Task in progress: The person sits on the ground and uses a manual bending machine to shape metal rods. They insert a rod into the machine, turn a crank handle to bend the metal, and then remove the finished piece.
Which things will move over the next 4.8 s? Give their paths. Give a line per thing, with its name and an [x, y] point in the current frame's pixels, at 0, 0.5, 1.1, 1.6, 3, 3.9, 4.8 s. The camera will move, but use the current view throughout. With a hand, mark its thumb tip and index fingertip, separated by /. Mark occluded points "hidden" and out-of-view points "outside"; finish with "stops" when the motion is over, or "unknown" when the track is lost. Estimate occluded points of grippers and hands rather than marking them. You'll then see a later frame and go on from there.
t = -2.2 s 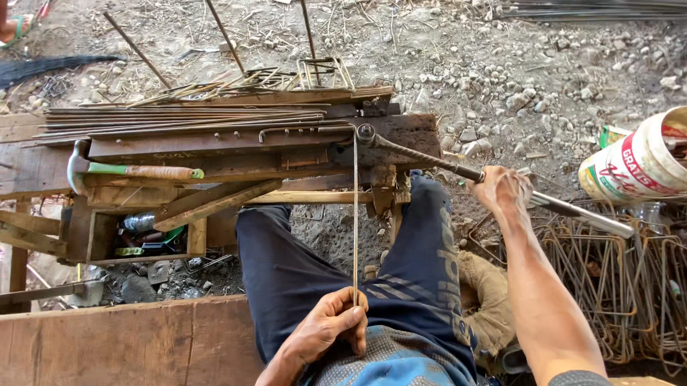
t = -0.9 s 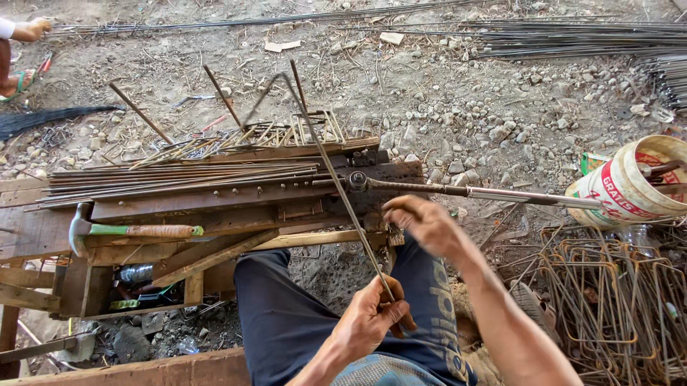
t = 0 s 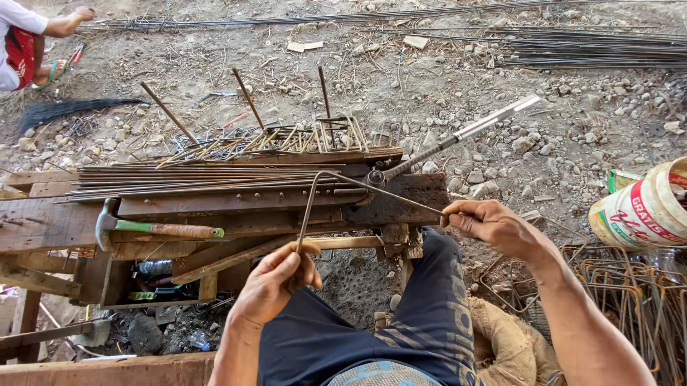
long metal bending lever handle: [455, 138] [455, 138] [455, 138] [455, 138] [422, 124] [420, 117] [451, 127]
left hand: [295, 256]/[317, 251] [318, 256]/[329, 269] [328, 251]/[338, 252] [325, 237]/[321, 217] [323, 238]/[319, 214] [323, 241]/[321, 216] [330, 256]/[314, 223]
right hand: [453, 221]/[439, 228] [451, 204]/[447, 203] [432, 186]/[439, 195] [417, 183]/[426, 194] [429, 150]/[419, 128] [417, 148]/[410, 146] [452, 150]/[461, 147]

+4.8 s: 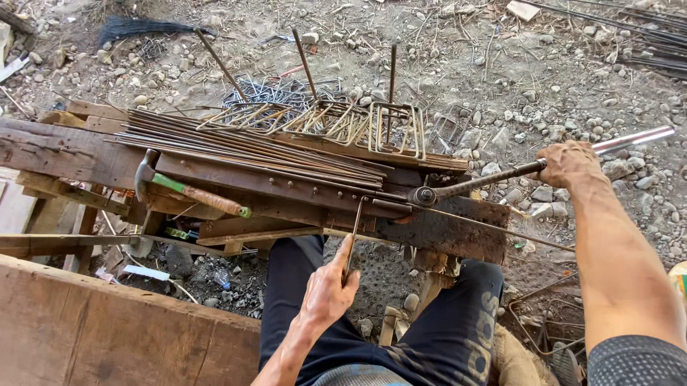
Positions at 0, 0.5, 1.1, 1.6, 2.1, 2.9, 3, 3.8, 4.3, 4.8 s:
thin bent steel rod: [408, 205] [410, 205] [412, 210] [413, 211] [415, 214] [415, 218] [418, 214] [415, 207] [412, 214] [414, 209]
long metal bending lever handle: [545, 164] [556, 191] [560, 301] [547, 356] [552, 339] [531, 224] stops
left hand: [355, 274]/[347, 233] [345, 285]/[349, 239] [340, 285]/[351, 248] [341, 284]/[349, 244] [365, 355]/[376, 328] [389, 384]/[397, 379] [381, 374]/[389, 369] [350, 249]/[360, 238] [346, 261]/[359, 237] [373, 161]/[372, 167]
right hand: [532, 177]/[545, 175] [534, 193]/[564, 196] [535, 273]/[562, 290] [524, 309]/[550, 329] [530, 300]/[552, 317] [422, 306]/[422, 282] [394, 314]/[398, 288] [396, 310]/[392, 285] [427, 281]/[412, 273] [443, 137]/[450, 158]

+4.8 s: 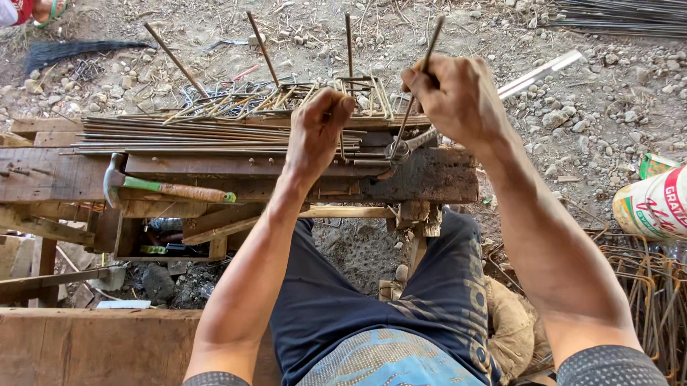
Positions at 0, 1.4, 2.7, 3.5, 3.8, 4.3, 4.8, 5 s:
thin bent steel rod: [390, 161] [381, 141] [354, 177] [343, 155] [344, 159] [345, 165] [324, 156] [323, 162]
left hand: [348, 105]/[347, 116] [388, 165]/[386, 149] [311, 179]/[314, 172] [289, 139]/[301, 152] [289, 143]/[301, 155] [290, 153]/[304, 162] [305, 183]/[313, 177] [305, 195]/[310, 185]
right hand: [406, 74]/[414, 95] [416, 51]/[416, 69] [502, 154]/[487, 160] [447, 157]/[435, 154] [446, 173]/[435, 170] [448, 164]/[436, 164] [483, 154]/[468, 154] [482, 161]/[466, 162]

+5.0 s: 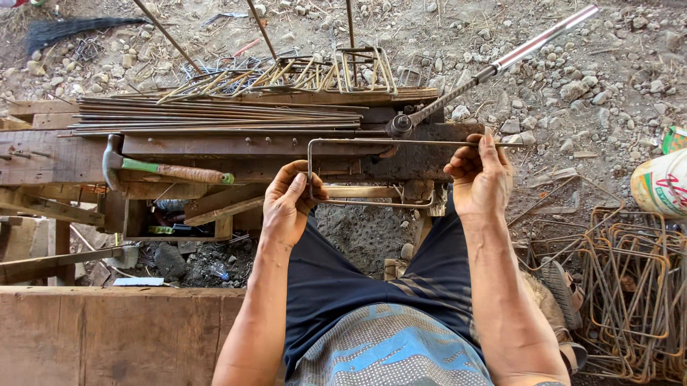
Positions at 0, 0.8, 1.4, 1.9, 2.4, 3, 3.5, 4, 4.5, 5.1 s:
thin bent steel rod: [322, 140] [306, 138] stops
long metal bending lever handle: [495, 69] [495, 69] [495, 69] [494, 59] [502, 69] [536, 119] [542, 202] [537, 213] [541, 201] [538, 200]
left hand: [303, 176]/[308, 165] [290, 164]/[288, 149] [292, 163]/[291, 146] [292, 165]/[288, 150] [390, 196]/[380, 185] [394, 185]/[384, 186] stops
right hand: [491, 137]/[473, 138] [431, 129]/[420, 135] [466, 98]/[463, 93] [488, 83]/[494, 83] [492, 92]/[503, 92] [510, 130]/[535, 142] [512, 200]/[526, 210] [515, 211]/[523, 220] [511, 204]/[523, 208] [517, 208]/[524, 216]

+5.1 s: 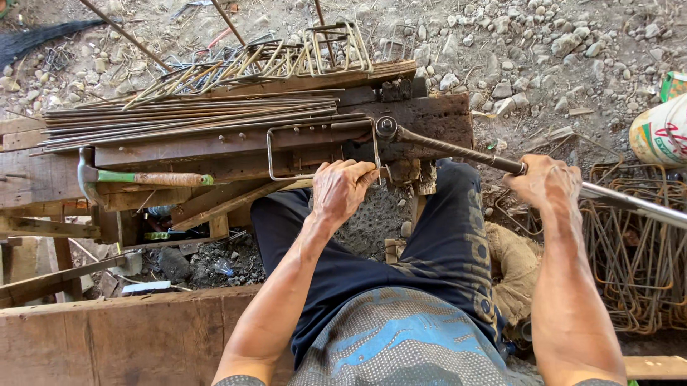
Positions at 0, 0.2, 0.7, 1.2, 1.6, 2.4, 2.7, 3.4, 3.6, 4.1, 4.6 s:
thin bent steel rod: [281, 129] [282, 129] [280, 131] [267, 136] [340, 111] [372, 132] [375, 133] [374, 137] [371, 137] stops
long metal bending lever handle: [526, 169] [525, 167] [527, 153] [526, 149] [525, 147] [519, 107] [499, 60] [481, 43] [481, 45] [477, 45] [473, 40]
left hand: [379, 173]/[375, 169] [374, 177]/[370, 163] [310, 183]/[300, 172] [232, 84]/[237, 94] [367, 218]/[359, 181] [386, 222]/[373, 183] [388, 224]/[376, 185] [380, 222]/[373, 187] [377, 216]/[368, 184] [376, 173]/[311, 148] [376, 171]/[311, 144]
right hand: [509, 177]/[517, 184] [509, 174]/[515, 179] [503, 162]/[517, 163] [503, 155]/[515, 158] [504, 156]/[514, 152] [502, 114]/[511, 115] [481, 75]/[495, 74] [467, 64]/[482, 56] [467, 63]/[482, 57] [463, 62]/[475, 55] [463, 58]/[470, 50]

